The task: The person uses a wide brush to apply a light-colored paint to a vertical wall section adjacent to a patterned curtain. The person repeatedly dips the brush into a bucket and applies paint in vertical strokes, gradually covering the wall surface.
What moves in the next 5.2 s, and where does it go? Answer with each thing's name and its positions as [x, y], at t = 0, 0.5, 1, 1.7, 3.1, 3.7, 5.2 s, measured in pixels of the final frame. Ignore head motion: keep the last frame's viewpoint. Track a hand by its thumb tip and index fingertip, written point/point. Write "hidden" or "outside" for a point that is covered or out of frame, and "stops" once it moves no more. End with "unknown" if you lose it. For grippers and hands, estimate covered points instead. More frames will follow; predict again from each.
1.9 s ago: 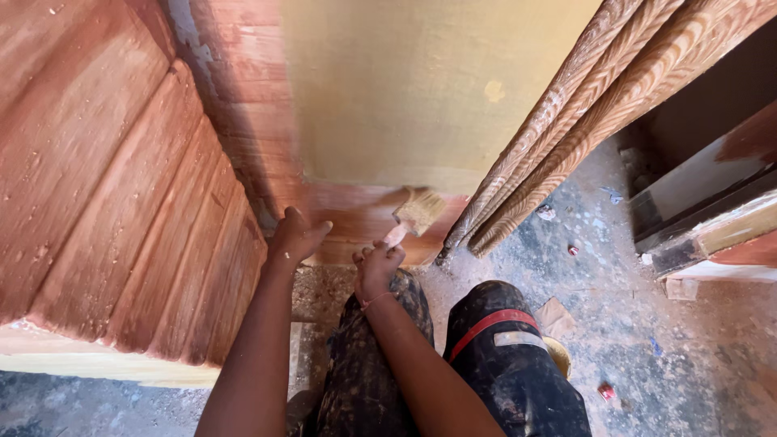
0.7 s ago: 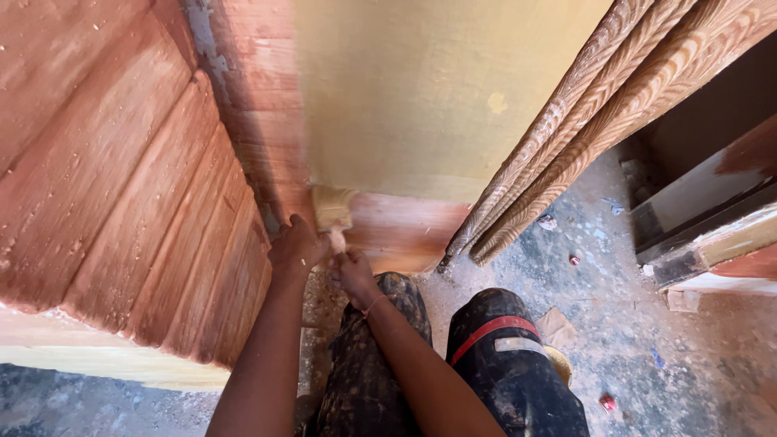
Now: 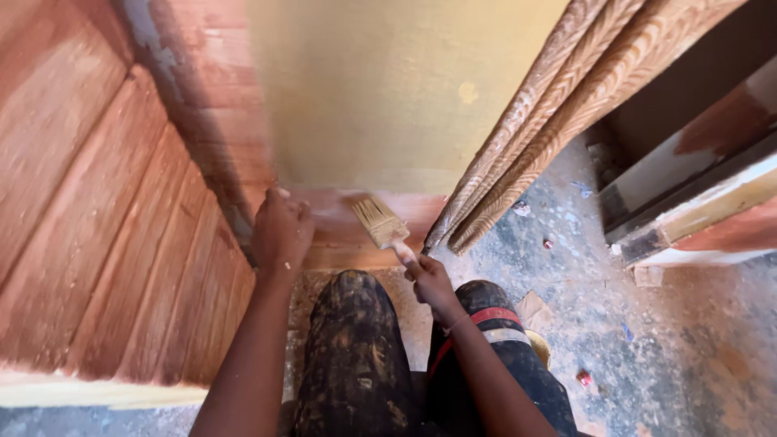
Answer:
wide paint brush: [388, 233] [451, 225] [347, 227] [439, 169] [299, 180] [306, 234] [317, 196]
left hand: [305, 202]/[284, 195] [327, 227]/[294, 210] [326, 226]/[299, 212] [334, 238]/[302, 222] [270, 215]/[249, 212] [264, 193]/[245, 202] [248, 166]/[250, 189]
right hand: [405, 257]/[406, 272] [444, 245]/[444, 253] [368, 255]/[369, 258] [438, 222]/[435, 221] [302, 205]/[301, 218] [295, 246]/[298, 257] [316, 225]/[315, 239]

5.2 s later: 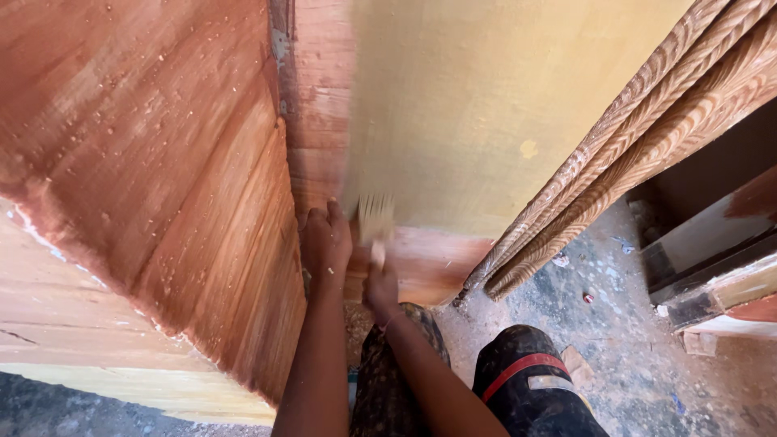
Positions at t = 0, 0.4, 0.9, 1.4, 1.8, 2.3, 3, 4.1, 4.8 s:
wide paint brush: [376, 228] [387, 172] [362, 236] [373, 182] [358, 257] [364, 204] [356, 277] [368, 250] [368, 224]
left hand: [333, 197]/[328, 217] [336, 197]/[332, 219] [332, 196]/[330, 218] [321, 193]/[327, 210] [316, 188]/[322, 204] [319, 190]/[329, 209] [321, 187]/[330, 209] [345, 201]/[335, 223] [347, 200]/[337, 232]
right hand: [373, 255]/[370, 268] [387, 209]/[380, 218] [360, 258]/[356, 273] [368, 233]/[361, 240] [348, 279]/[341, 293] [360, 250]/[351, 254] [353, 279]/[344, 290] [365, 271]/[359, 288] [367, 265]/[364, 272]

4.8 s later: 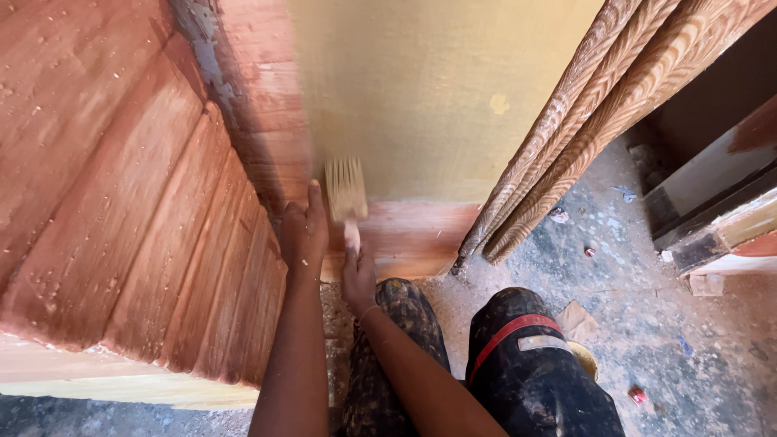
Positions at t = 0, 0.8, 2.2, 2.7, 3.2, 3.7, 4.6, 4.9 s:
wide paint brush: [348, 204] [361, 214] [337, 92] [344, 174] [417, 30] [462, 206] [476, 201] [464, 232]
left hand: [315, 182]/[313, 217] [320, 184]/[314, 215] [274, 178]/[290, 198] [274, 179]/[292, 197] [324, 176]/[318, 191] [363, 193]/[346, 202] [387, 215]/[365, 215] [386, 221]/[366, 217]
right hand: [352, 246]/[351, 253] [357, 244]/[357, 241] [338, 131]/[328, 144] [346, 209]/[338, 224] [427, 105]/[412, 114] [461, 232]/[456, 246] [476, 230]/[467, 241] [462, 255]/[456, 257]

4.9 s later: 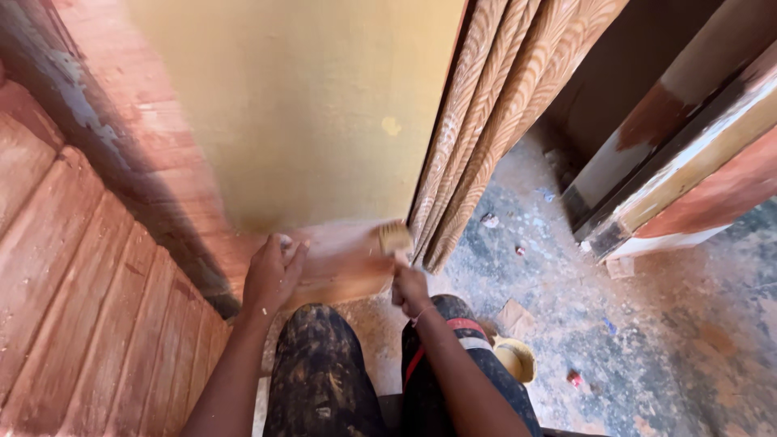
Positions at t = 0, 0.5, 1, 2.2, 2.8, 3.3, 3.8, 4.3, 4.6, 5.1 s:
wide paint brush: [397, 245] [437, 47] [382, 259] [371, 253] [350, 176] [343, 217] [327, 185] [300, 236] [290, 143] [379, 233]
left hand: [306, 243]/[287, 242] [316, 247]/[297, 242] [325, 251]/[307, 242] [329, 252]/[307, 237] [326, 251]/[306, 238] [319, 256]/[299, 242] [304, 259]/[279, 245] [291, 248]/[265, 236] [288, 251]/[261, 240] [314, 264]/[287, 246]
right hand: [397, 268]/[391, 271] [441, 109]/[426, 118] [383, 277]/[380, 286] [373, 264]/[370, 283] [361, 214]/[354, 231] [355, 240]/[349, 252] [336, 219]/[331, 236] [309, 247]/[309, 260] [307, 195]/[301, 207] [379, 245]/[374, 253]

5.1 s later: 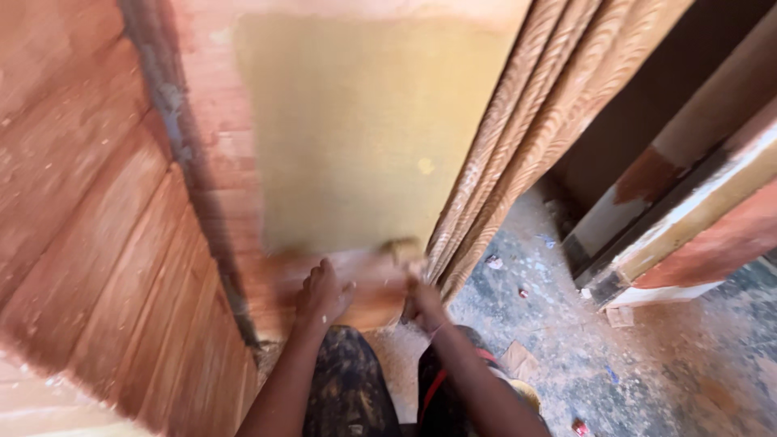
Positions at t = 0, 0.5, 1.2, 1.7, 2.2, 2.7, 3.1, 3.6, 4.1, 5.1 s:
wide paint brush: [410, 261] [519, 66] [462, 121] [409, 253] [441, 82] [380, 281] [370, 251] [336, 140] [323, 274] [288, 275]
left hand: [353, 285]/[328, 267] [355, 283]/[333, 255] [351, 281]/[327, 254] [353, 284]/[327, 256] [353, 287]/[330, 259] [370, 298]/[353, 311] [370, 289]/[373, 299] [344, 181]/[351, 187] [325, 271]/[328, 286] [291, 276]/[291, 288]
right hand: [409, 273]/[405, 280] [524, 118]/[507, 129] [474, 162]/[462, 172] [414, 270]/[416, 290] [447, 136]/[434, 147] [384, 296]/[379, 309] [378, 295]/[371, 300] [400, 293]/[384, 304] [400, 294]/[389, 306] [384, 304]/[382, 318]

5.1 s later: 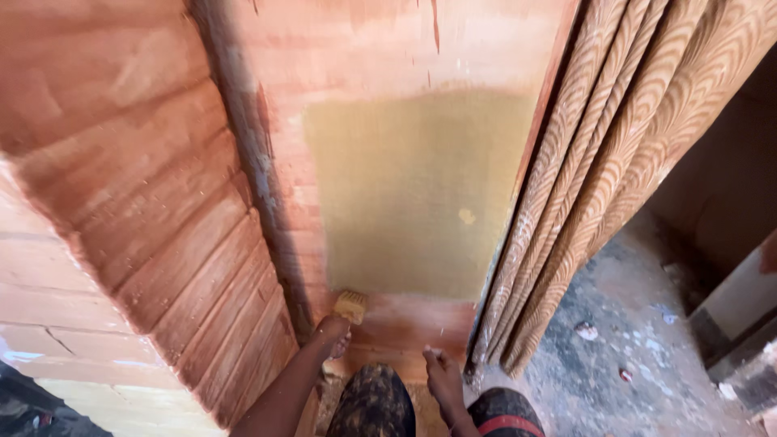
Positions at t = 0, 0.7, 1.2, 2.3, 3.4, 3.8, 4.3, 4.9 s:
wide paint brush: [348, 311] [334, 144] [356, 255] [345, 203] [337, 155] [343, 268] [351, 187] [377, 296]
left hand: [351, 312]/[349, 322] [333, 184]/[338, 190] [354, 261]/[354, 269] [344, 215]/[346, 223] [334, 187]/[334, 186] [345, 281]/[342, 286] [352, 195]/[362, 202] [378, 303]/[380, 311]
right hand: [427, 349]/[425, 362] [428, 359]/[426, 372] [424, 355]/[422, 369] [416, 359]/[418, 372] stops

